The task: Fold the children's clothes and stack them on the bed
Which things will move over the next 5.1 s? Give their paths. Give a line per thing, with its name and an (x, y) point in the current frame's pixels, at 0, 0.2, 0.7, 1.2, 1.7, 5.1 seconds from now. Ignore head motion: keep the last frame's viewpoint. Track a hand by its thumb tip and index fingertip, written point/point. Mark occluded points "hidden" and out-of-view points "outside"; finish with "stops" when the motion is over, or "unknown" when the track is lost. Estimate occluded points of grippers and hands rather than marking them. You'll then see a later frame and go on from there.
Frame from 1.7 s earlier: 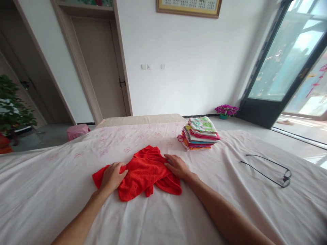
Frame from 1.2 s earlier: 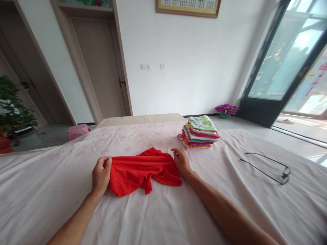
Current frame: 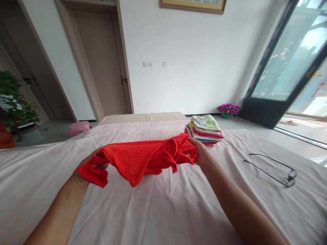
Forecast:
red child's T-shirt: (142, 157) (144, 177) (143, 180) (150, 166) (151, 171) (146, 187)
right hand: (183, 139)/(180, 143) (178, 148)/(176, 146) (153, 181)/(149, 163) (170, 131)/(168, 129) (175, 150)/(171, 148) unknown

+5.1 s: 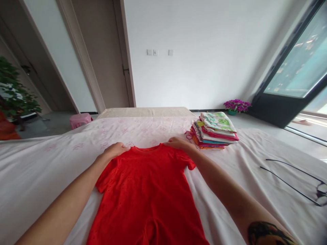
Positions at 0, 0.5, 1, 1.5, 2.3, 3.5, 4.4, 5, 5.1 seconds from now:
red child's T-shirt: (147, 192) (148, 183) (150, 182) (148, 183) (145, 182) (146, 183) (145, 181) stops
left hand: (129, 149)/(124, 151) (127, 143)/(130, 139) (150, 158)/(146, 147) (151, 159)/(148, 148) (99, 156)/(104, 151) outside/(124, 238) (131, 208)/(133, 208) (149, 230)/(150, 214) (147, 241)/(149, 220)

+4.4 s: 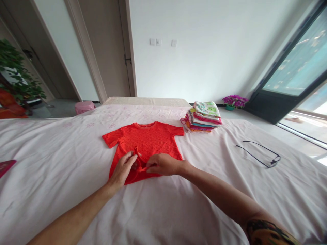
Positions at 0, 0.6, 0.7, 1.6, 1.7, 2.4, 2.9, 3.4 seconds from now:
red child's T-shirt: (146, 148) (145, 148) (145, 148) (147, 154) stops
left hand: (138, 155)/(139, 158) (149, 169)/(150, 162) (147, 174)/(149, 165) (143, 148)/(146, 145) (147, 145)/(147, 138) (145, 131)/(143, 125) (138, 130)/(135, 123) (112, 134)/(105, 134)
right hand: (148, 173)/(148, 173) (160, 159)/(155, 159) (169, 161)/(164, 161) (161, 150)/(155, 142) (154, 150)/(152, 139) (152, 129)/(154, 123) (167, 128)/(170, 124) (154, 136)/(156, 128)

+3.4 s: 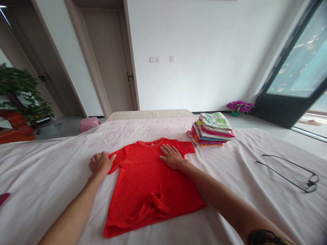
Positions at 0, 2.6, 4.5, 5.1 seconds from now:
red child's T-shirt: (152, 180) (165, 177) (165, 179) (163, 180)
left hand: (114, 155)/(107, 155) (143, 150)/(146, 146) (157, 149)/(160, 147) (156, 146)/(156, 142)

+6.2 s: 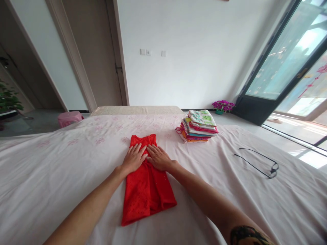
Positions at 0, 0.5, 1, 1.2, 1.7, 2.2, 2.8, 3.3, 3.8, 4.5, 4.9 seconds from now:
red child's T-shirt: (147, 177) (146, 176) (146, 171) (146, 159) (146, 159) (145, 155) (141, 157) (142, 156) (143, 159) (146, 158) (146, 159)
left hand: (146, 155)/(146, 147) (121, 194)/(133, 190) (131, 186)/(134, 185) (131, 161)/(133, 166) (130, 167)/(126, 164) (126, 173)/(134, 169) (126, 150)/(126, 153) (139, 154)/(141, 146) (140, 158)/(139, 149) stops
right hand: (147, 156)/(146, 145) (172, 185)/(162, 189) (166, 181)/(160, 184) (161, 160)/(161, 166) (164, 160)/(163, 152) (163, 168)/(158, 167) (157, 146)/(155, 149) (143, 154)/(142, 145) (147, 155)/(146, 146) (162, 158)/(160, 154) (159, 155)/(156, 153)

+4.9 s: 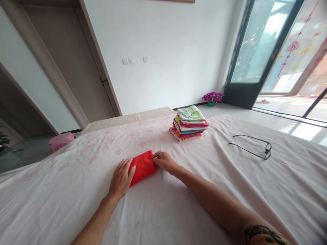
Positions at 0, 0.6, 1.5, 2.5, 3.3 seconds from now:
red child's T-shirt: (142, 167) (140, 167) (138, 170) (157, 162) (190, 110)
left hand: (134, 167)/(134, 159) (141, 174)/(143, 160) (135, 171)/(138, 162) (119, 164)/(120, 158) (122, 165)/(123, 160)
right hand: (154, 161)/(151, 160) (153, 165)/(151, 157) (138, 157)/(135, 154) (155, 153)/(155, 153) (191, 105)/(192, 107)

